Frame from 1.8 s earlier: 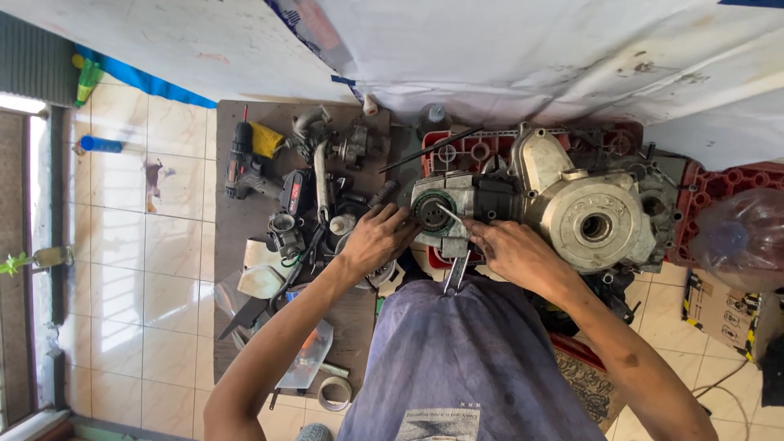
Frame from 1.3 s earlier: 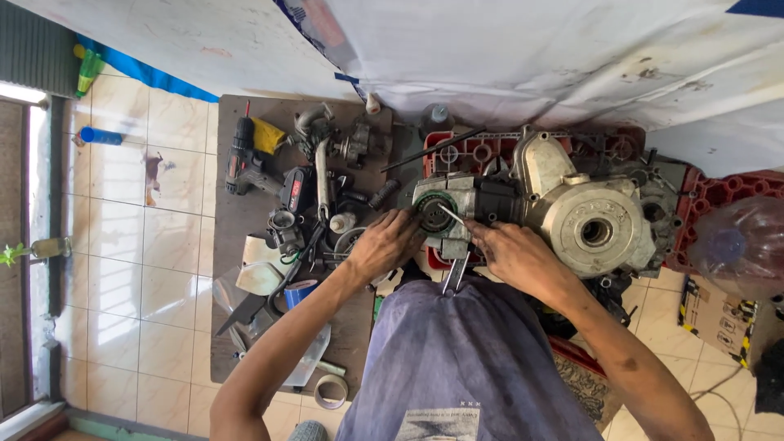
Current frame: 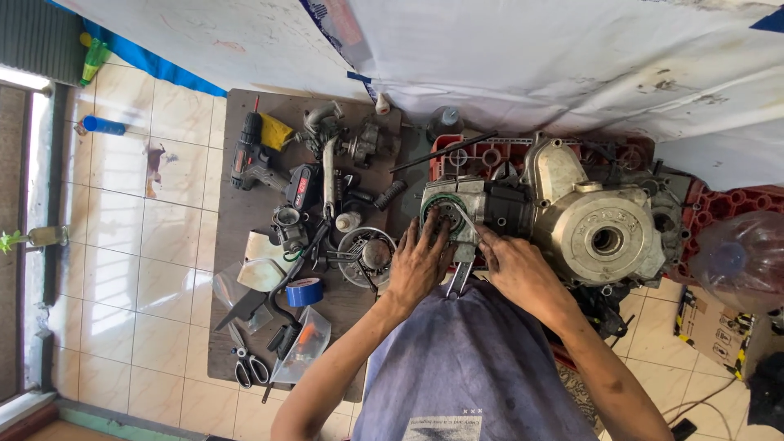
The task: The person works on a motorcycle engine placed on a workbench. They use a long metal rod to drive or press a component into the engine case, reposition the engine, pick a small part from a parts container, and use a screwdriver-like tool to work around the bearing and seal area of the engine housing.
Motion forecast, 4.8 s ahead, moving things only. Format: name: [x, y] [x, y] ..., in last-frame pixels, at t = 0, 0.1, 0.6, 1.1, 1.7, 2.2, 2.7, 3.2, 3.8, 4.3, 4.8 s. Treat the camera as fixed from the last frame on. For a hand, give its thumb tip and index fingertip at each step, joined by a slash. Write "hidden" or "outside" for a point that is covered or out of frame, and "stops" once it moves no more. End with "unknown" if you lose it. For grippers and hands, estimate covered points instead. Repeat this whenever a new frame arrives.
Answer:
screwdriver with amber handle: [475, 229] [476, 230] [472, 233] [467, 235] [482, 234] [479, 245] [471, 240] [477, 240] [481, 245] [477, 243] [472, 242]
left hand: [454, 249]/[446, 221] [452, 248]/[447, 221] [453, 249]/[447, 220] [451, 252]/[445, 222] [442, 251]/[437, 230] [443, 256]/[440, 233] [450, 254]/[439, 225] [441, 237]/[431, 223] [441, 229]/[434, 212] [441, 229]/[433, 213] [447, 227]/[437, 202]
right hand: [486, 249]/[476, 228] [484, 249]/[474, 225] [482, 257]/[474, 227] [472, 252]/[466, 228] [488, 251]/[479, 227] [490, 263]/[479, 238] [477, 261]/[472, 234] [487, 257]/[478, 241] [486, 260]/[480, 238] [484, 269]/[481, 239] [473, 260]/[474, 239]

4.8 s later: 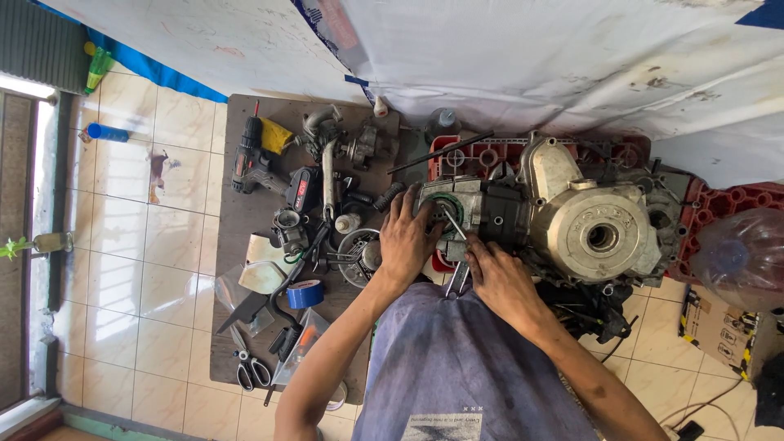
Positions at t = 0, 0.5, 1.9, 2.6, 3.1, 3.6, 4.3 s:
left hand: [442, 225]/[431, 200] [442, 233]/[435, 199] [430, 237]/[434, 201] [429, 239]/[437, 203] [439, 248]/[440, 201] [438, 248]/[442, 203] [423, 243]/[443, 205]
right hand: [468, 257]/[469, 237] [479, 262]/[480, 245] [476, 271]/[475, 256] [474, 256]/[473, 254] [475, 252]/[478, 252] [475, 261]/[475, 252] [472, 237]/[468, 223]

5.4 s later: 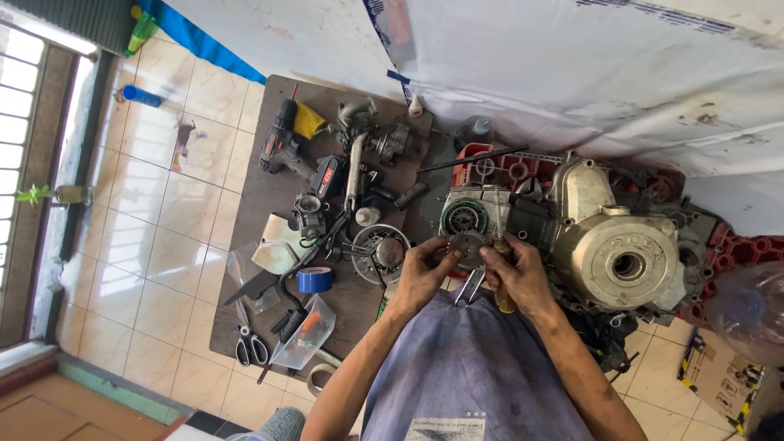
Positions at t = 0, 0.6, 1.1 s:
screwdriver with amber handle: [501, 252] [501, 247] [458, 261]
small round metal sprocket: [466, 251] [458, 252] [418, 265]
left hand: [458, 254]/[461, 245] [436, 268]/[445, 252] [405, 279]/[402, 259]
right hand: [481, 251]/[481, 249] [476, 258]/[477, 247] [434, 269]/[435, 254]

